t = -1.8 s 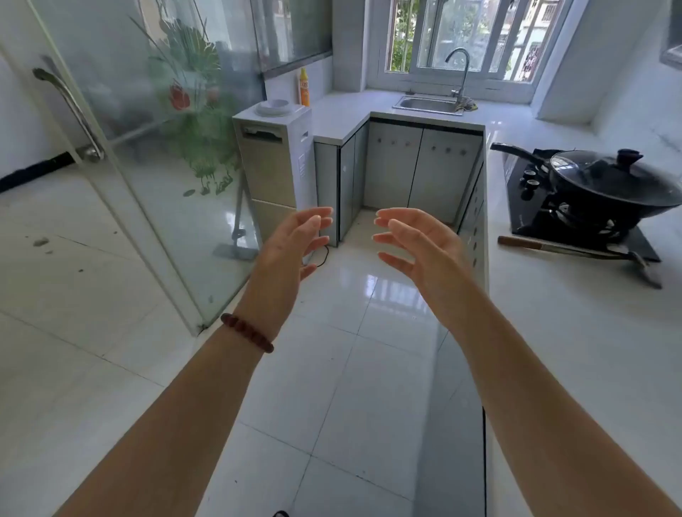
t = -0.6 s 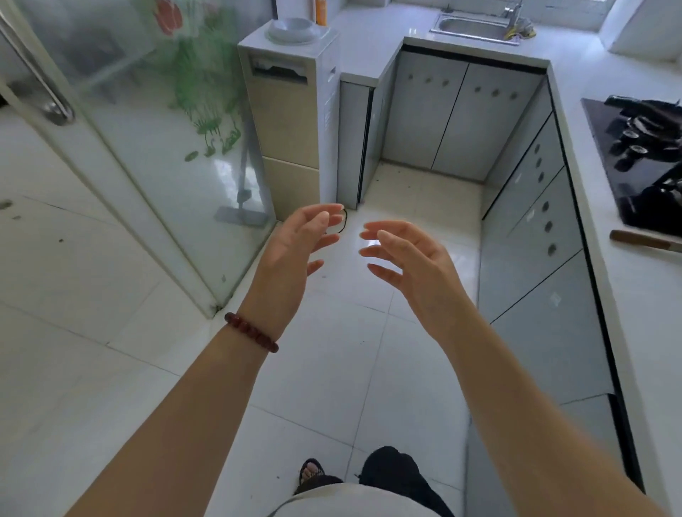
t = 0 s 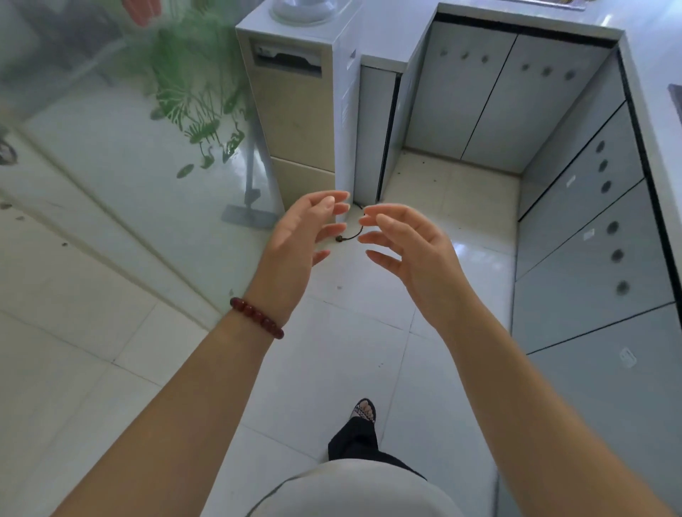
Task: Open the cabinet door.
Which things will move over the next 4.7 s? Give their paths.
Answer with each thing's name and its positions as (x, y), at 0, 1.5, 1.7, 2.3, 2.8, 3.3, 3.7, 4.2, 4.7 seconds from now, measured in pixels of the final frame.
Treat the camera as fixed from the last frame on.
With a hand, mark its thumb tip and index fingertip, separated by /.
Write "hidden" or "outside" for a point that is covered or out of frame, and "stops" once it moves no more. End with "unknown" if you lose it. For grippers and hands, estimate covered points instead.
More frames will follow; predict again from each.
left hand: (333, 198)/(358, 196) (459, 0)/(470, 15) outside outside outside outside outside outside outside
right hand: (377, 220)/(362, 216) (473, 18)/(468, 17) outside outside outside outside outside outside outside/(644, 2)

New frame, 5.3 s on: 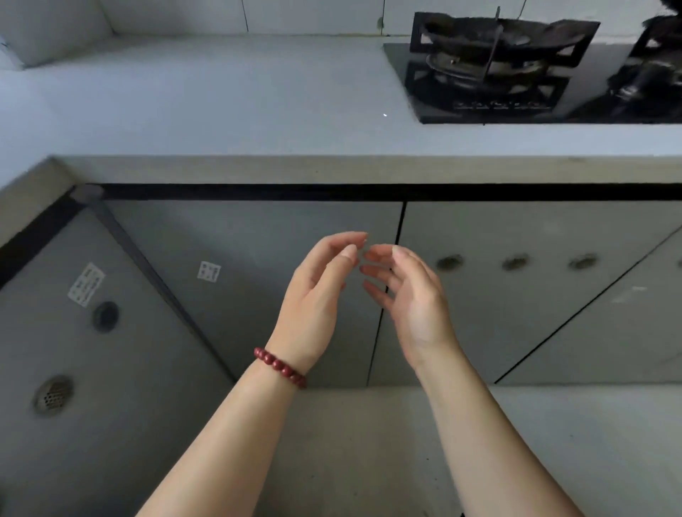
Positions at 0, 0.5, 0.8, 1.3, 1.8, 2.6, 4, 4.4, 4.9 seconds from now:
grey cabinet door with black trim: (266, 282) (266, 282) (266, 282) (266, 282) (257, 286) (261, 302) (273, 311) (346, 366) (333, 411)
left hand: (352, 249)/(376, 239) (334, 272)/(353, 257) (337, 279)/(338, 248) (337, 257)/(337, 214) (347, 263)/(343, 219) (350, 261)/(381, 199) (359, 268)/(349, 207) (378, 301)/(356, 251) (331, 401)/(292, 337)
right hand: (391, 253)/(369, 251) (378, 266)/(363, 262) (363, 262)/(360, 241) (362, 249)/(364, 208) (366, 251)/(367, 213) (372, 298)/(364, 255) (470, 237)/(418, 227) (458, 247)/(416, 249) (436, 317)/(373, 324)

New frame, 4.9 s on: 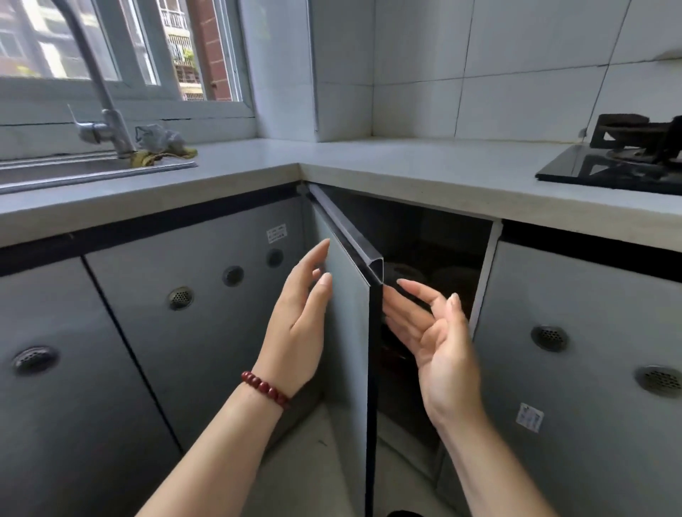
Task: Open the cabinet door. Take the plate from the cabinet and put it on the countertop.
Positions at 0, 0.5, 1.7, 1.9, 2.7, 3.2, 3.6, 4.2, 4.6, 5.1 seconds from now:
grey cabinet door with black trim: (345, 357) (320, 356) (248, 343) (241, 340) (268, 259) stops
left hand: (327, 277)/(331, 241) (253, 284)/(270, 254) (86, 304)/(135, 273) (69, 301)/(118, 267) (50, 300)/(116, 271) (166, 277)/(214, 254) (275, 260)/(311, 247) (337, 256)/(364, 253) (342, 263)/(365, 263) (336, 265)/(362, 267)
right hand: (447, 299)/(395, 284) (387, 294)/(328, 293) (241, 288)/(196, 282) (260, 291)/(218, 284) (289, 288)/(246, 285) (341, 287)/(296, 278) (390, 279)/(351, 269) (398, 282)/(388, 271) (401, 284)/(391, 275) (414, 285)/(398, 278)

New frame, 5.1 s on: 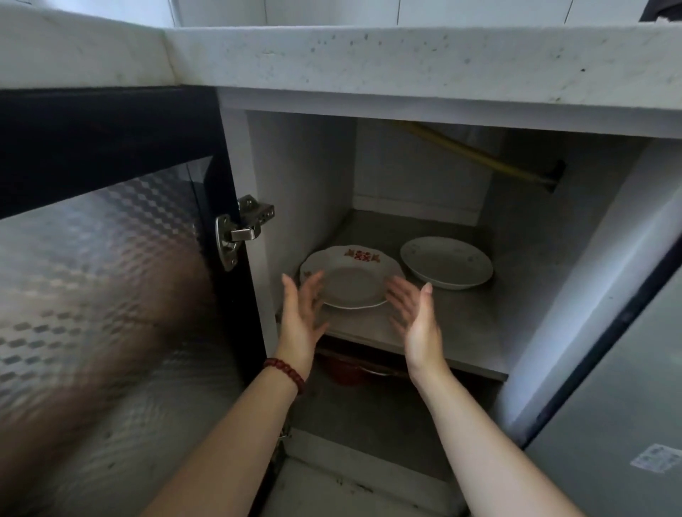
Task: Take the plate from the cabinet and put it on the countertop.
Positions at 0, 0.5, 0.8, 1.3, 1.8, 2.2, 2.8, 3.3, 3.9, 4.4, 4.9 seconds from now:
scalloped white plate with red pattern: (351, 276) (352, 276) (351, 277) (353, 281) (360, 295) (362, 302) (364, 309) (365, 314) (380, 325) (393, 344) hidden
left hand: (283, 274)/(326, 267) (290, 269)/(319, 265) (291, 263)/(315, 261) (293, 269)/(318, 264) (301, 287)/(320, 284) (285, 288)/(314, 288) (280, 280)/(298, 286) (281, 268)/(297, 281) (257, 242)/(294, 273) outside/(184, 202) unknown
right hand: (425, 284)/(389, 274) (419, 283)/(399, 282) (422, 279)/(401, 274) (428, 281)/(412, 274) (459, 297)/(434, 288) (468, 302)/(435, 298) (458, 295)/(435, 296) (452, 289)/(433, 293) (494, 262)/(463, 275) (638, 155)/(537, 220) unknown

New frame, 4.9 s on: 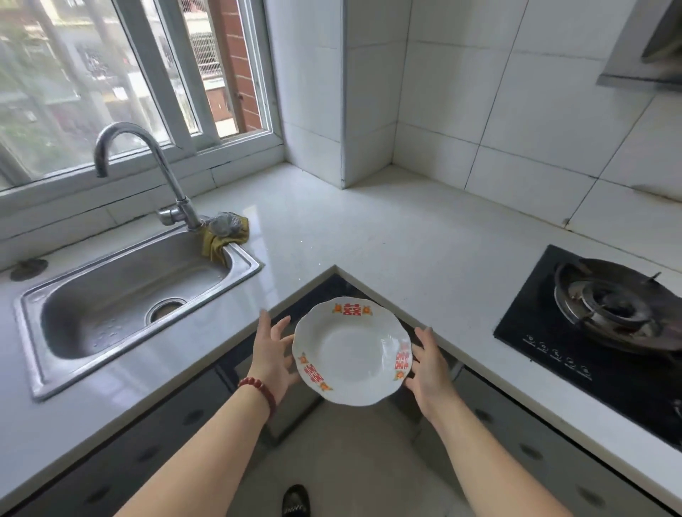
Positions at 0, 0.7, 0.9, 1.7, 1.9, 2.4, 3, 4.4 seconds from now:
scalloped white plate with red pattern: (352, 351) (298, 303) (288, 270) (278, 200) (277, 189) (274, 173) stops
left hand: (265, 307)/(291, 317) (163, 271)/(215, 274) (170, 233)/(216, 246) (204, 166)/(232, 183) (211, 159)/(234, 174) (221, 147)/(235, 165) (229, 150)/(239, 166) (229, 127)/(243, 136)
right hand: (426, 329)/(410, 326) (374, 265)/(364, 264) (360, 235)/(351, 236) (334, 171)/(326, 181) (327, 160)/(319, 169) (311, 146)/(305, 157) (303, 150)/(300, 160) (295, 127)/(292, 134)

